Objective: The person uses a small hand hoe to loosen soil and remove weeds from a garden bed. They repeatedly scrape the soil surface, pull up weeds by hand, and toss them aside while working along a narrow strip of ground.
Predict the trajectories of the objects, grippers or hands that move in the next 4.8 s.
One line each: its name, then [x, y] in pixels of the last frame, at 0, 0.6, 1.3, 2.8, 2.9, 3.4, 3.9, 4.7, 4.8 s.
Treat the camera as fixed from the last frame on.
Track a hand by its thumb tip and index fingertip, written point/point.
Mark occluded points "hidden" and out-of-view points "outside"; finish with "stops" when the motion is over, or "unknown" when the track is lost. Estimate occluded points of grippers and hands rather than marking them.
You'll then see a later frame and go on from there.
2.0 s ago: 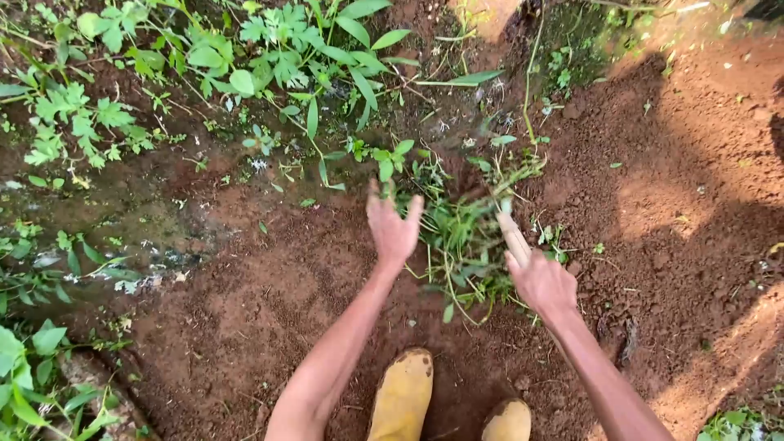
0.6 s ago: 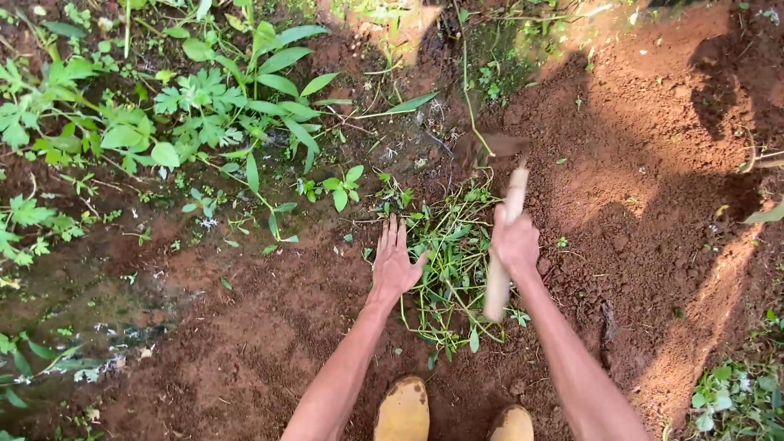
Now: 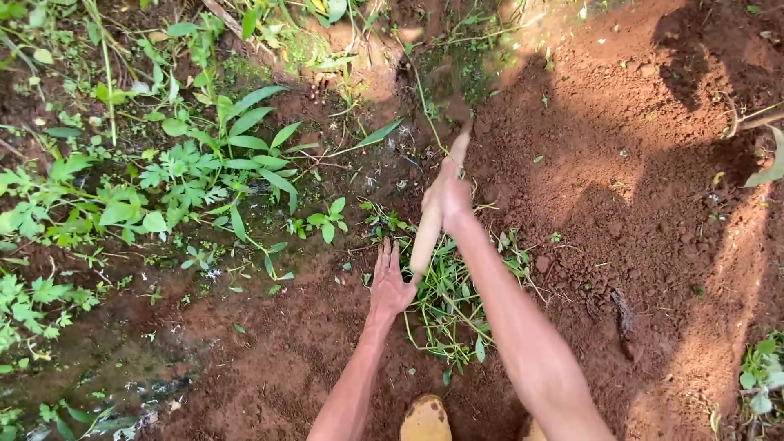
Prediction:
small hand hoe with wooden handle: [452, 165] [474, 166] [462, 172] [464, 184] [445, 172] [434, 206] [386, 178] [446, 214] [465, 210]
left hand: [425, 273]/[397, 245] [422, 278]/[395, 245] [426, 279]/[397, 245] [422, 284]/[393, 246] [419, 286]/[394, 251] [428, 300]/[410, 273] [427, 297]/[410, 275] [429, 305]/[412, 281] [430, 307]/[412, 282]
right hand: [448, 159]/[432, 181] [471, 152]/[466, 171] [466, 161]/[444, 177] [455, 192]/[448, 214] [431, 186]/[433, 204] [429, 231]/[445, 232] [381, 203]/[405, 196] [452, 238]/[473, 241] [463, 232]/[483, 236]

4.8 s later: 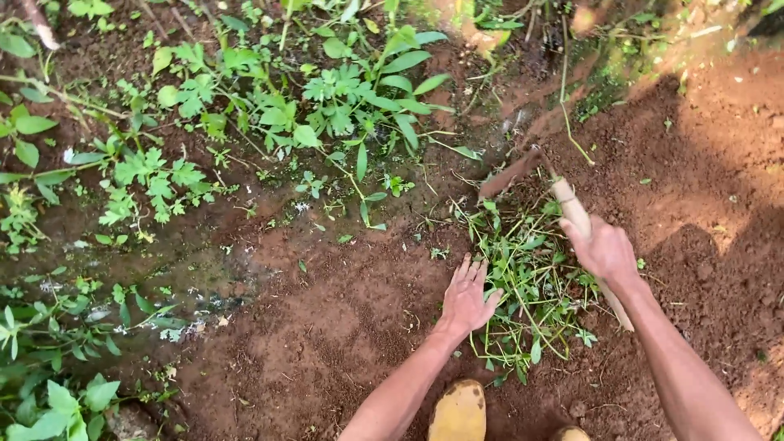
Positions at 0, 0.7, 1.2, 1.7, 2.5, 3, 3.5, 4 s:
small hand hoe with wooden handle: [571, 208] [567, 254] [581, 242] [613, 197] [560, 212] [539, 181] [545, 199] [540, 196]
pile of pulled green weeds: [524, 287] [529, 292] [546, 296] stops
left hand: [504, 294]/[485, 265] [460, 251]/[437, 220] [490, 267]/[466, 241] [500, 269]/[489, 245] [473, 231]/[470, 210] [498, 260]/[487, 244] [496, 265]/[489, 249] [493, 266]/[489, 249]
right hand: [564, 229]/[579, 239] [570, 274]/[594, 289] [570, 251]/[580, 271] [598, 196]/[594, 219] [551, 225]/[567, 240] [527, 197]/[550, 204] [537, 218]/[552, 228] [530, 215]/[545, 222]

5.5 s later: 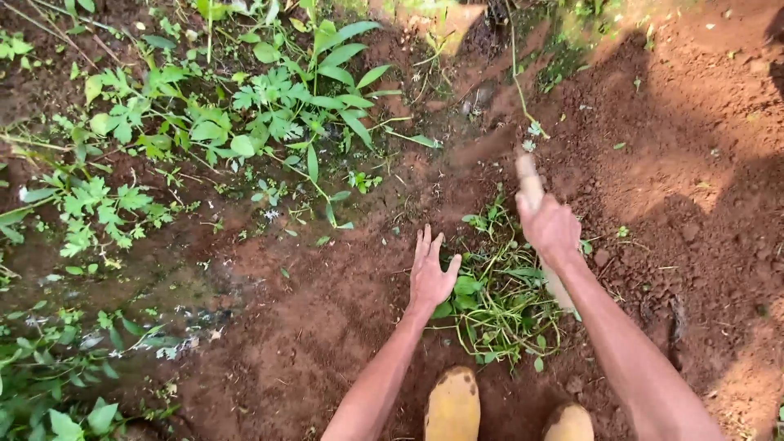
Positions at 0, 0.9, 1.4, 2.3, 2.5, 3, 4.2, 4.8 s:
small hand hoe with wooden handle: [530, 186] [556, 223] [521, 205] [550, 165] [525, 194] [485, 213] [458, 246] [521, 264]
left hand: [460, 260]/[443, 237] [462, 265]/[446, 235] [461, 265]/[444, 236] [457, 270]/[442, 236] [457, 271]/[442, 237] [483, 287]/[483, 265] [397, 298]/[393, 300] [395, 302]/[392, 298]
right hand: [512, 200]/[533, 218] [542, 233]/[549, 249] [508, 201]/[505, 222] [536, 167]/[524, 184] [512, 202]/[518, 219] [478, 231]/[497, 240] [456, 272]/[478, 272] [532, 285]/[553, 279]

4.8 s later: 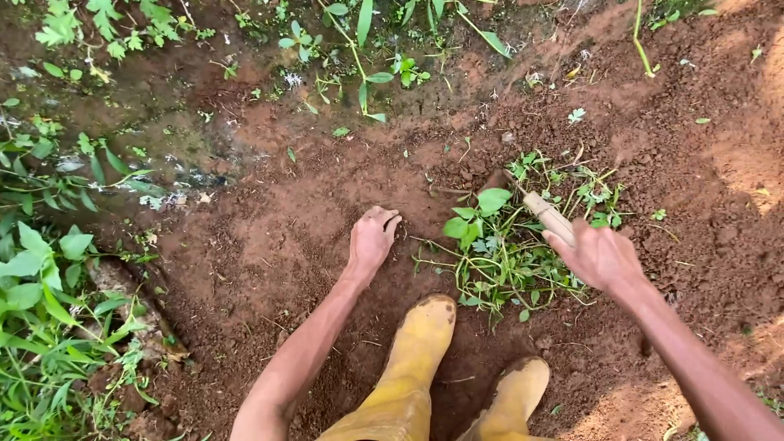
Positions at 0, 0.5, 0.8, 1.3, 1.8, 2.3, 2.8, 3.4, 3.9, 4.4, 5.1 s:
small hand hoe with wooden handle: [548, 216] [477, 202] [546, 235] [559, 173] [575, 252] [640, 213] [624, 202] [665, 253] [674, 360] [697, 282] [638, 323]
pile of pulled green weeds: [524, 243] [523, 240] [523, 240] [534, 244] [545, 252] [553, 286] [540, 299] [540, 299] [540, 299] [540, 299] [540, 306]
left hand: [400, 218]/[397, 213] [388, 230]/[387, 232] [400, 212]/[398, 206] [462, 160]/[472, 143] [549, 221]/[546, 205] [600, 192]/[600, 164] [572, 171]/[569, 145] [615, 208]/[621, 187] [645, 309]/[641, 286] [605, 194]/[612, 173] [553, 260]/[551, 244]
right hand: [552, 239]/[574, 240] [470, 231]/[483, 230] [548, 261]/[573, 262] [581, 203]/[587, 183] [589, 282]/[592, 263] [641, 241]/[648, 214] [614, 226]/[628, 232] [664, 288]/[676, 272] [677, 391]/[688, 386] [693, 306]/[679, 271] [653, 361]/[653, 337]

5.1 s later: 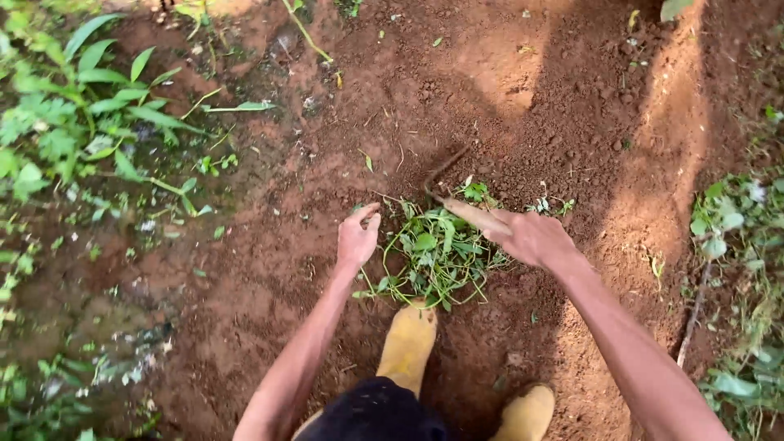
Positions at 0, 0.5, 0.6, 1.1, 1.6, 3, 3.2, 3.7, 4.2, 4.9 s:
small hand hoe with wooden handle: [472, 216] [417, 260] [426, 266] [437, 238] [456, 280] [456, 246] [430, 233] [504, 255] [633, 306] [596, 350]
pile of pulled green weeds: [435, 250] [449, 245] [451, 245] [454, 257] [468, 248] [495, 243] [492, 242] [505, 250] [570, 288] [610, 309]
left hand: [384, 216]/[383, 205] [368, 260]/[369, 245] [375, 264]/[376, 248] [351, 249]/[348, 235] [354, 239]/[353, 221] [388, 231]/[388, 209] [386, 220]/[384, 197] [482, 233]/[473, 212] [608, 272]/[595, 252] [516, 250]/[529, 235]
right hand: [494, 235]/[494, 217] [426, 268]/[416, 250] [437, 277]/[404, 255] [457, 259]/[469, 245] [482, 299]/[497, 299] [465, 272]/[483, 265] [437, 252]/[454, 246] [516, 269]/[528, 260] [640, 324]/[654, 340] [608, 380]/[605, 377]

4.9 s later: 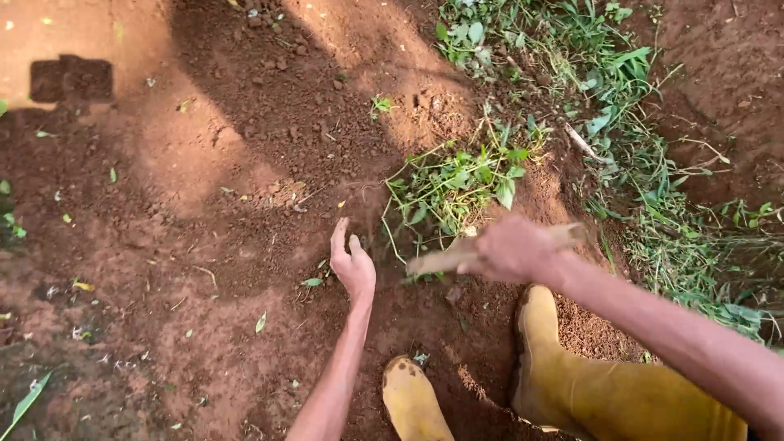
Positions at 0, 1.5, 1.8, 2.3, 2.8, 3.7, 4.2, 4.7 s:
small hand hoe with wooden handle: [448, 258] [520, 123] [393, 183] [402, 233] [322, 211] [417, 166] [399, 140] [356, 222]
pile of pulled green weeds: [456, 194] [537, 100] stops
left hand: [352, 239]/[348, 219] [465, 190]/[457, 177] [315, 231]/[306, 211] [270, 299]/[256, 295] [341, 270]/[325, 261] [336, 238]/[326, 223] [365, 224]/[351, 203] [299, 255]/[287, 251]
right hand: [472, 272]/[476, 265] [536, 133]/[549, 128] [416, 196]/[439, 179] [410, 245]/[414, 226] [346, 210]/[347, 193] [452, 171]/[448, 157] [413, 138]/[426, 142] [372, 223]/[380, 212]

